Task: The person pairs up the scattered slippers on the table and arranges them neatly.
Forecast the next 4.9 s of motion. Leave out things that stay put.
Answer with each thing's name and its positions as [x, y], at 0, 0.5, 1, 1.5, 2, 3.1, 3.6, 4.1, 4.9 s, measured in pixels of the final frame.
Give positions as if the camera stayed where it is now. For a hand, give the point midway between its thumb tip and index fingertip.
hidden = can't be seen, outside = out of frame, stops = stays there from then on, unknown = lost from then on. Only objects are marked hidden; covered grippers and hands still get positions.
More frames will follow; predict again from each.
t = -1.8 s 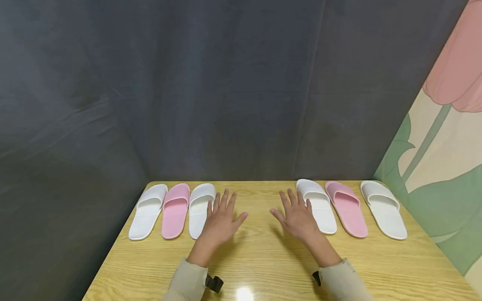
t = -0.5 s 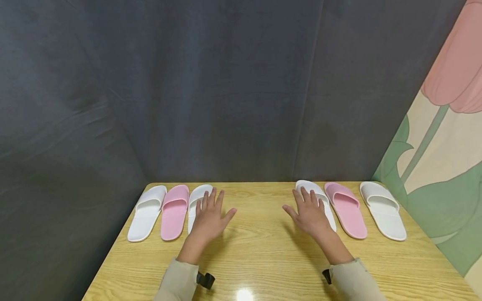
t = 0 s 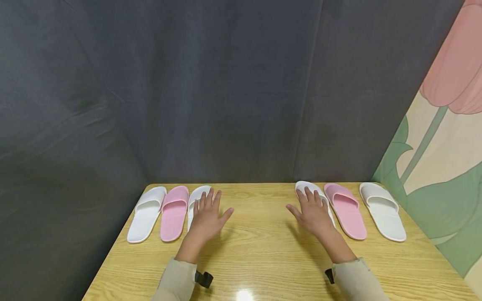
right hand: [299, 198] [303, 196] [305, 195] [306, 193] [307, 191] stops

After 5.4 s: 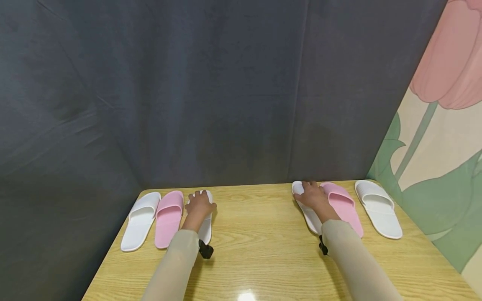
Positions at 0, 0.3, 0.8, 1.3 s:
white slipper: [201, 216] [204, 215] [211, 213] [217, 213]
left hand: [215, 198] [218, 196] [224, 194] [230, 193]

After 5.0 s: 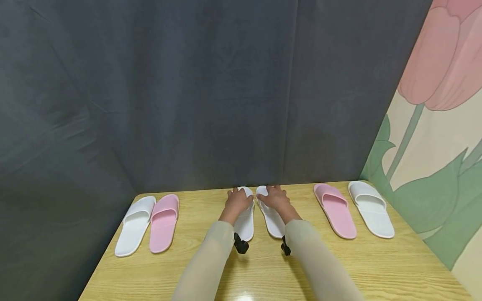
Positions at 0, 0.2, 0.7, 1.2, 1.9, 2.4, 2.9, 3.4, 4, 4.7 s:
left hand: [253, 195] [254, 194] [253, 193] [247, 191] [237, 190] [224, 190] [212, 194] [201, 196] [191, 197] [187, 200]
right hand: [269, 191] [268, 190] [269, 190] [270, 189] [274, 186] [284, 187] [295, 187] [308, 188] [318, 188] [325, 188]

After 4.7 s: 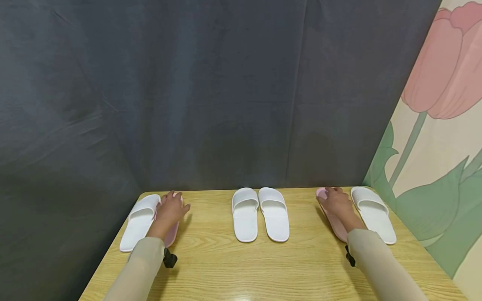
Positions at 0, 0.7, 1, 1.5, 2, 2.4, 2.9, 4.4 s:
pink slipper: [337, 215] [337, 214] [336, 214] [337, 215] [336, 214] [337, 215] [336, 215] [324, 210]
right hand: [328, 193] [329, 193] [331, 195] [330, 195] [330, 195] [331, 195] [330, 194] [317, 187]

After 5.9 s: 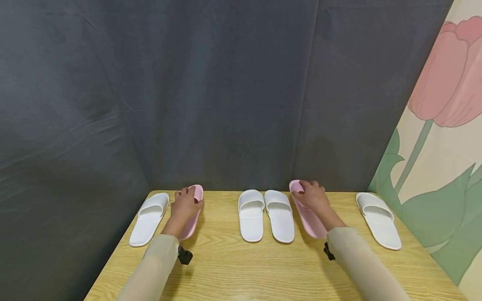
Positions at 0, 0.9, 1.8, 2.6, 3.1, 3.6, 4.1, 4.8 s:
pink slipper: [310, 209] [294, 208] [277, 208] [264, 208] [257, 208] [247, 209] [240, 210] [232, 212]
right hand: [302, 186] [287, 185] [271, 186] [258, 186] [251, 185] [241, 186] [235, 187] [229, 190]

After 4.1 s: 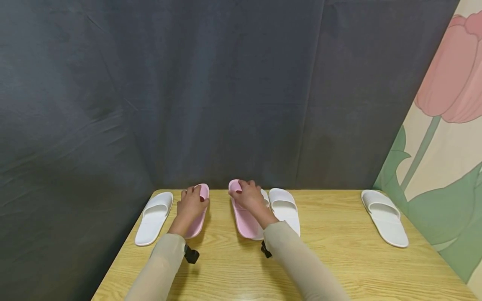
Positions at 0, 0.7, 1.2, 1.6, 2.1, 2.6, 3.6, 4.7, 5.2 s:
pink slipper: [246, 209] [238, 211] [235, 212] [233, 213] [229, 215] [229, 215] stops
left hand: [210, 192] [211, 193] [212, 194] [212, 195] [212, 197] [212, 198] [212, 196] [204, 194] [197, 195]
right hand: [240, 186] [234, 188] [232, 190] [230, 191] [226, 193] [226, 195] [228, 196] [231, 194] [241, 190]

